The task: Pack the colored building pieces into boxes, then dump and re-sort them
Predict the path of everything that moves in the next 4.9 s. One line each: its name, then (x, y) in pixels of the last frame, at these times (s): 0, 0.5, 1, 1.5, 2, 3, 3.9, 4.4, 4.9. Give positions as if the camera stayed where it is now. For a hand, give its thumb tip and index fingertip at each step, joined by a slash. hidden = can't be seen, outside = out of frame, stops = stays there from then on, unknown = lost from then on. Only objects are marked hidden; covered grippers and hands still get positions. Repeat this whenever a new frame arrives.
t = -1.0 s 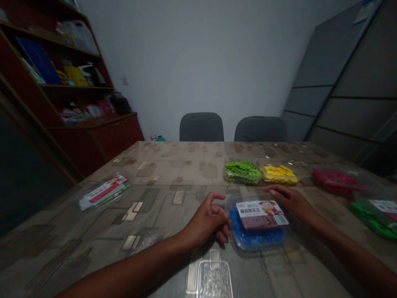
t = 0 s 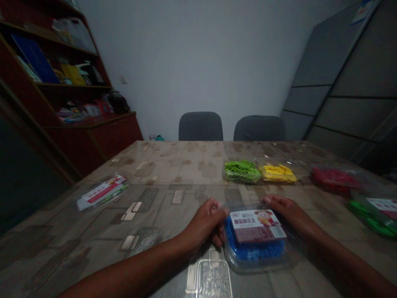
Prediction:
clear box of blue pieces: (256, 242) (255, 244) (259, 243) (260, 247) (260, 241) (264, 232) (297, 215) (310, 208) (303, 204)
clear lid with maroon and white label: (257, 228) (256, 229) (259, 230) (260, 234) (260, 229) (267, 226) (296, 203) (312, 196) (318, 195)
left hand: (231, 211)/(224, 211) (230, 211)/(223, 212) (236, 222)/(224, 210) (238, 231)/(227, 212) (235, 225)/(227, 210) (241, 233)/(231, 225) (234, 222)/(230, 212) stops
right hand: (260, 198)/(263, 205) (259, 198)/(261, 204) (276, 211)/(276, 215) (291, 228)/(279, 217) (289, 225)/(287, 227) (296, 216)/(288, 206) (323, 199)/(315, 196) (341, 195)/(341, 197) (300, 212)/(286, 196)

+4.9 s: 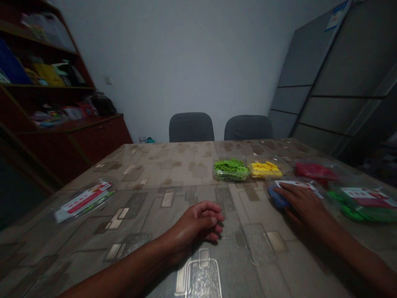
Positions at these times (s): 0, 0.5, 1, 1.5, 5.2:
clear box of blue pieces: (287, 198) (290, 196) (294, 194) stops
clear box of light green pieces: (231, 170) (231, 170) (231, 170) (231, 170) (231, 184)
clear lid with red and white label: (83, 200) (83, 200) (83, 200) (83, 200) (158, 170)
left hand: (222, 221)/(220, 212) (220, 218)/(218, 210) (212, 204)/(210, 198) (207, 187)/(204, 183) (157, 190)/(155, 165)
right hand: (285, 205)/(272, 191) (294, 205)/(280, 190) (278, 185)/(271, 181) (266, 174)/(262, 175) (253, 190)/(258, 190)

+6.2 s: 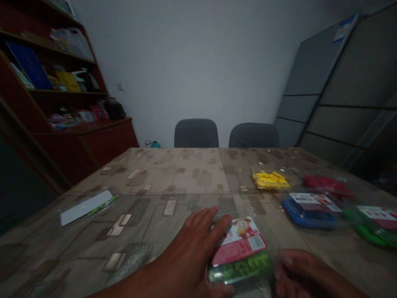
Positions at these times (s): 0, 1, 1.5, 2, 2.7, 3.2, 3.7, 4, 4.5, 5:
clear box of light green pieces: (241, 265) (234, 256) (233, 259) (235, 260) (237, 261) (236, 260) (236, 259) (236, 260) (245, 245) (244, 244)
clear lid with red and white label: (237, 241) (235, 240) (234, 245) (236, 247) (237, 248) (235, 248) (236, 247) (235, 248) (245, 234) (244, 232)
left hand: outside/(230, 220) (207, 224)/(203, 224) (205, 238)/(202, 222) (205, 238)/(202, 220) (209, 246)/(200, 232) (208, 243)/(200, 229) (207, 241)/(200, 228) (208, 240)/(201, 229) (213, 218)/(209, 212) (216, 218)/(210, 212)
right hand: (278, 247)/(278, 281) (251, 210)/(241, 213) (247, 215)/(241, 210) (250, 212)/(241, 210) (248, 215)/(242, 211) (256, 223)/(258, 230) (259, 223)/(260, 237) (259, 226)/(261, 237) (266, 217)/(270, 227) (265, 214)/(266, 226)

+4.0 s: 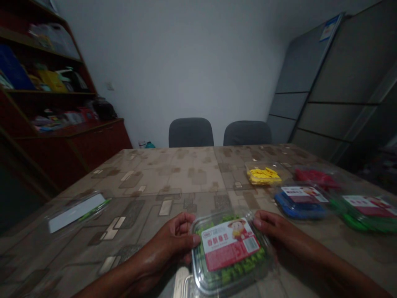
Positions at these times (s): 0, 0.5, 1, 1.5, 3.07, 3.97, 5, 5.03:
clear box of light green pieces: (231, 255) (239, 239) (239, 238) (238, 240) hidden (231, 242) (218, 231) (219, 233)
clear lid with red and white label: (230, 243) (239, 228) (238, 228) (237, 229) hidden (231, 231) (219, 218) (220, 221)
left hand: (203, 237)/(197, 227) (208, 216)/(204, 209) (211, 216)/(205, 210) (209, 223)/(205, 213) (138, 224)/(143, 222) (204, 218)/(202, 215) (194, 216)/(185, 213) (195, 219)/(186, 216)
right hand: (252, 220)/(255, 231) (258, 211)/(264, 221) (258, 208)/(259, 220) (255, 209)/(262, 222) unknown

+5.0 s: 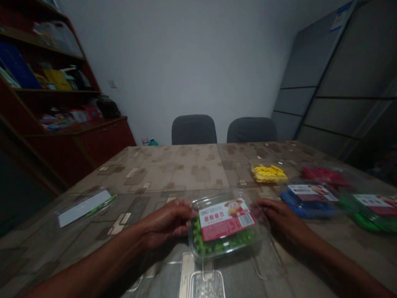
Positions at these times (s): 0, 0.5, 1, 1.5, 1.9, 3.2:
clear box of light green pieces: (225, 231) (231, 232) (230, 233) (230, 232) (235, 233) (250, 221)
clear lid with red and white label: (226, 219) (230, 223) (231, 223) (230, 222) (235, 224) (249, 212)
left hand: (200, 216)/(191, 213) (205, 215)/(202, 208) (205, 215)/(203, 211) (202, 218)/(196, 216) (206, 217)/(199, 217) (225, 209)/(220, 197)
right hand: (255, 210)/(252, 213) (252, 201)/(241, 203) (255, 203)/(251, 214) (253, 205)/(257, 223) unknown

